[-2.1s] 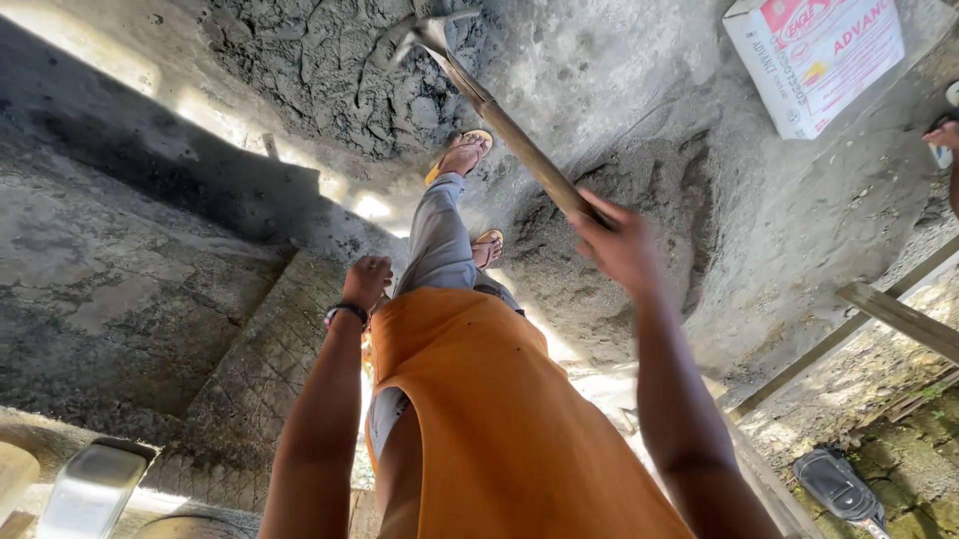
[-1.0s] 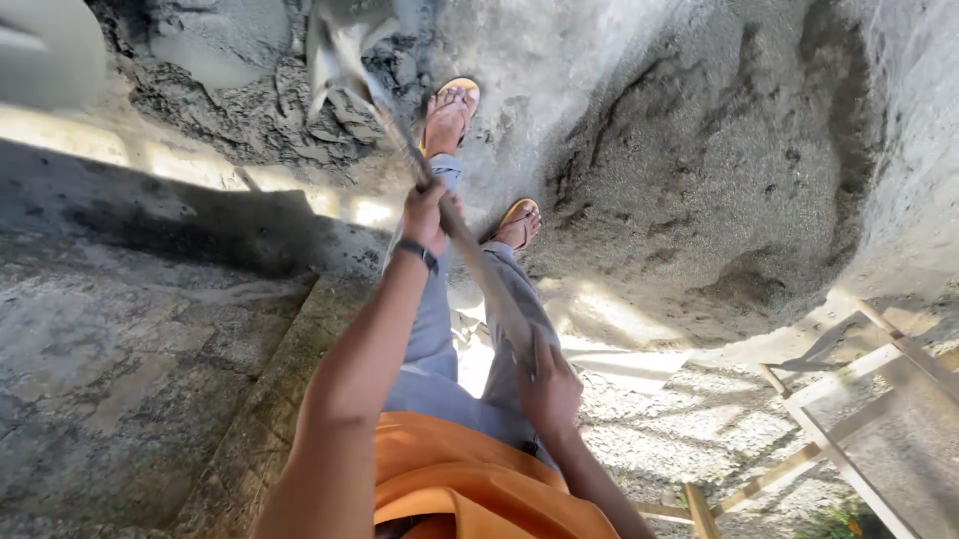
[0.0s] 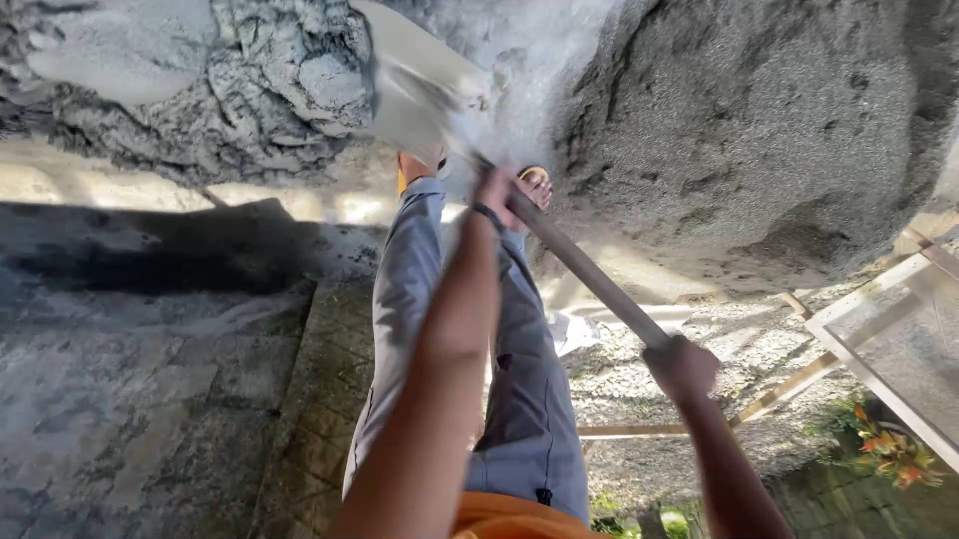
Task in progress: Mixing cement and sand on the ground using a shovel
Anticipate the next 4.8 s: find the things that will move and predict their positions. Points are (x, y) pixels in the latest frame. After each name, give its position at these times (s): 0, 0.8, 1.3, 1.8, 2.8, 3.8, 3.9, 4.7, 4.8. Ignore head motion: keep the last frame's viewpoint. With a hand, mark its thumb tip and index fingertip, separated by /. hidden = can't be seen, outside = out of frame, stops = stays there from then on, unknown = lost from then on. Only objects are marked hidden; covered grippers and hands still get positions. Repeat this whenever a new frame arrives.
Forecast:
metal shovel with wooden handle: (502, 187) (348, 253) (528, 227) (444, 139) (471, 196) (387, 273) (352, 294) (283, 252) (306, 285)
left hand: (524, 147)/(535, 184) (286, 201)/(316, 237) (555, 202)/(553, 234) (456, 92)/(454, 118) (464, 153)/(471, 172) (391, 235)/(389, 252) (348, 255)/(334, 265) (299, 200)/(276, 206) (320, 246)/(301, 252)
right hand: (637, 351)/(661, 354) (563, 345)/(576, 342) (617, 438)/(636, 450) (553, 309)/(569, 299) (604, 359)/(620, 354) (565, 385)/(574, 370) (534, 413)/(541, 401) (469, 428)/(466, 436) (505, 452)/(500, 461)

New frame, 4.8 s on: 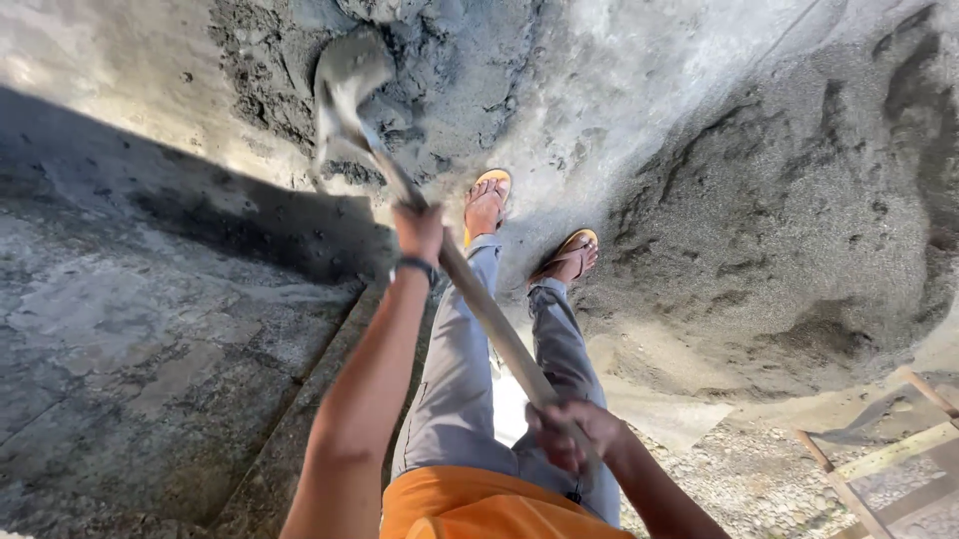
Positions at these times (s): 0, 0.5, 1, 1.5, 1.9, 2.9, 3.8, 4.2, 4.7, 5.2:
metal shovel with wooden handle: (427, 225) (501, 299) (552, 286) (461, 275) (364, 224) (506, 307) (453, 283) (374, 248) (424, 228) (492, 307)
left hand: (439, 207)/(421, 208) (501, 264)/(496, 275) (574, 278)/(572, 292) (475, 255)/(465, 259) (377, 193)/(339, 194) (512, 280)/(504, 289) (461, 258)/(452, 263) (383, 235)/(356, 232) (430, 208)/(415, 206) (501, 271)/(490, 275)
right hand: (551, 414)/(542, 425) (649, 445)/(664, 442) (667, 462)/(673, 468) (575, 422)/(585, 410) (500, 423)/(492, 410) (646, 442)/(665, 442) (559, 411)/(569, 400) (509, 432)/(509, 431) (539, 394)/(540, 401) (632, 446)/(643, 441)

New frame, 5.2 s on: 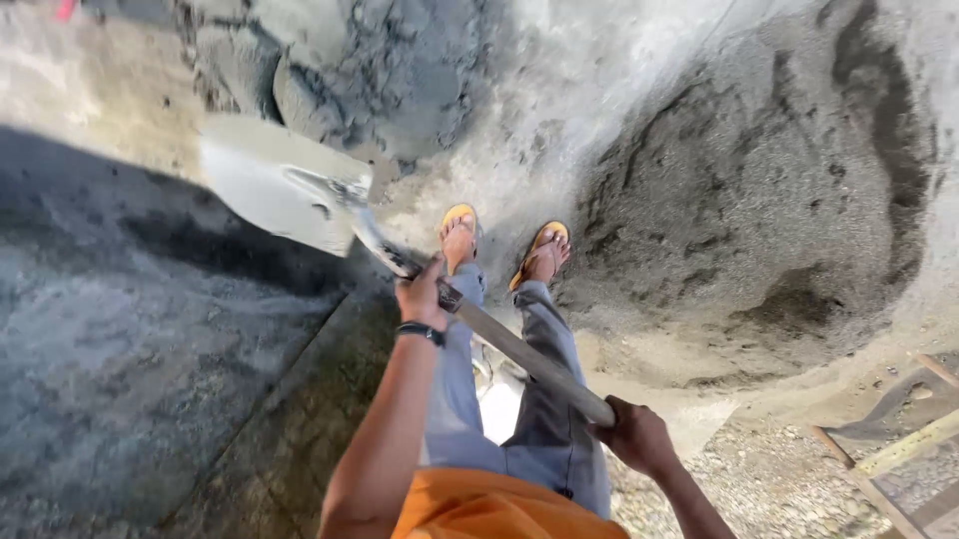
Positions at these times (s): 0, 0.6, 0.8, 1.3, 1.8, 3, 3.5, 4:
metal shovel with wooden handle: (442, 293) (544, 194) (479, 125) (435, 148) (408, 158) (573, 41) outside (409, 25)
left hand: (446, 255)/(437, 261) (569, 189)/(547, 192) (496, 93)/(487, 101) (420, 91)/(428, 108) (406, 113)/(417, 134) (590, 22)/(580, 43) outside outside/(403, 0)
right hand: (596, 430)/(608, 424) (611, 388)/(623, 394) (582, 276)/(592, 281) (540, 332)/(561, 328) (504, 350)/(522, 324) (665, 203)/(687, 217) (724, 23)/(766, 25) (573, 218)/(586, 205)

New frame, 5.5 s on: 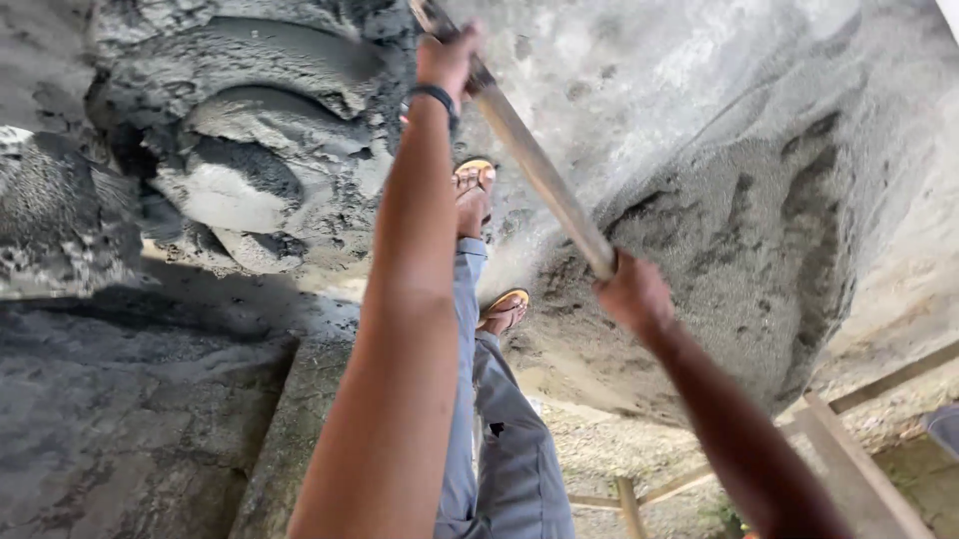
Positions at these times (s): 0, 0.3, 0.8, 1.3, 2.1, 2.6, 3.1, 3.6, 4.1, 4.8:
metal shovel with wooden handle: (474, 72) (437, 32) (325, 208) (370, 257) (672, 75) outside outside (399, 243) (495, 356) (509, 267)
left hand: (486, 28)/(477, 49) outside (309, 176)/(327, 185) (354, 200)/(360, 220) (721, 60)/(690, 77) outside outside (357, 194)/(372, 215) (497, 354)/(501, 342) (527, 235)/(519, 248)
right hand: (608, 285)/(609, 263) (670, 264)/(677, 242) (537, 425)/(548, 385) (585, 491)/(592, 451) (816, 356)/(842, 379) outside (770, 37)/(783, 8) (713, 462)/(722, 436) (654, 520)/(674, 483) (688, 407)/(688, 426)

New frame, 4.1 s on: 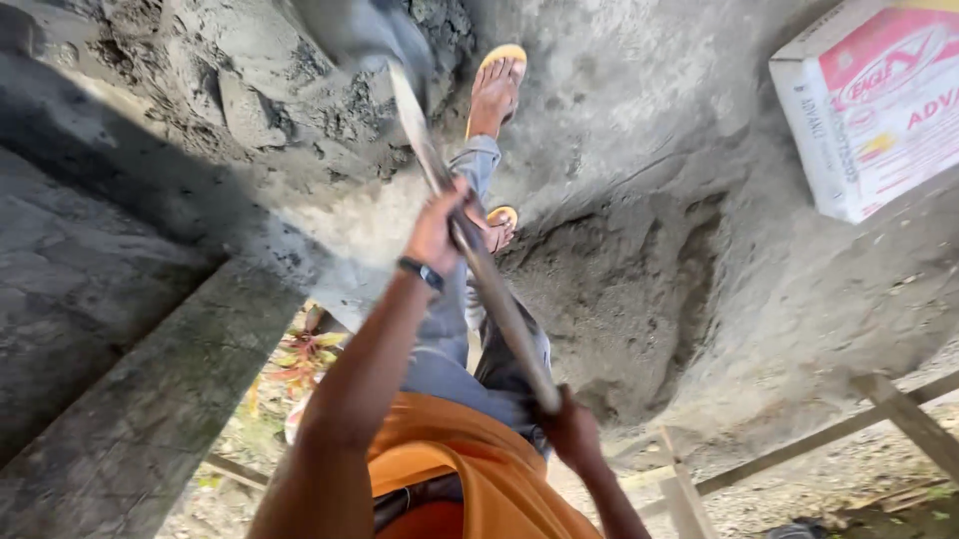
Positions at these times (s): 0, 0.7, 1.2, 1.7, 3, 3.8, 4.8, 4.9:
metal shovel with wooden handle: (454, 213) (473, 199) (394, 235) (342, 199) (423, 267) (299, 252) (419, 306) (392, 268)
left hand: (465, 180)/(468, 182) (494, 181)/(486, 188) (408, 210)/(399, 216) (364, 189)/(340, 187) (444, 267)/(436, 276) (311, 237)/(298, 235) (449, 302)/(442, 312) (430, 265)/(424, 268)
right hand: (533, 406)/(554, 388) (579, 348)/(575, 364) (522, 391)/(530, 384) (460, 444)/(457, 448) (465, 444)/(467, 450) (395, 427)/(401, 423) (460, 475)/(464, 477) (441, 426)/(449, 427)

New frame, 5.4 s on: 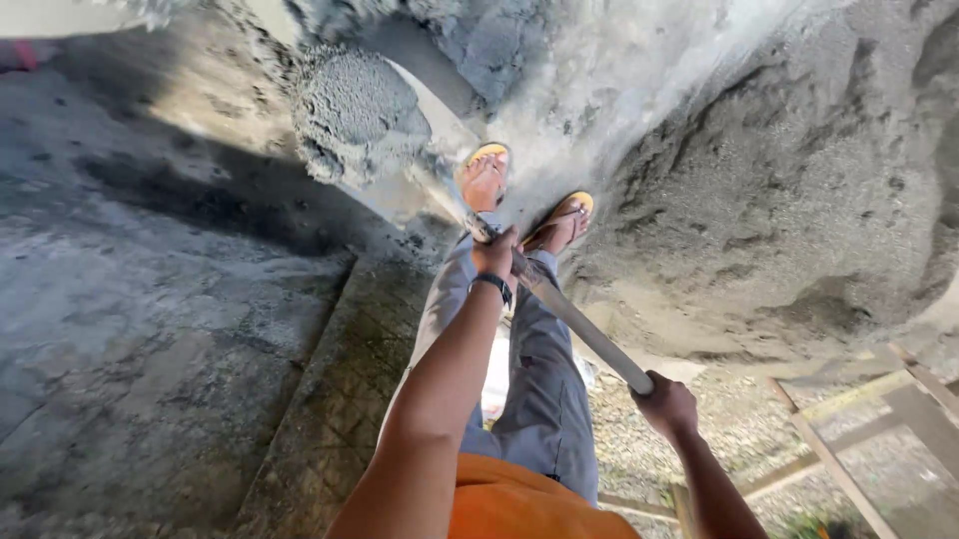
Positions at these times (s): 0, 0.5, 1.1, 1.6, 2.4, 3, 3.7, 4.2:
metal shovel with wooden handle: (494, 244) (426, 262) (524, 253) (558, 212) (476, 183) (466, 176) (498, 222) (596, 236)
left hand: (519, 224)/(506, 234) (425, 220)/(401, 220) (552, 249)/(546, 242) (571, 200)/(567, 202) (480, 137)/(489, 151) (469, 130)/(472, 141) (511, 192)/(508, 212) (625, 209)/(613, 216)
right hand: (629, 394)/(637, 385) (584, 413)/(597, 409) (649, 410)/(660, 405) (633, 365)/(636, 367) (558, 408)/(567, 378) (543, 410)/(557, 379) (588, 451)/(597, 417) (668, 418)/(687, 423)

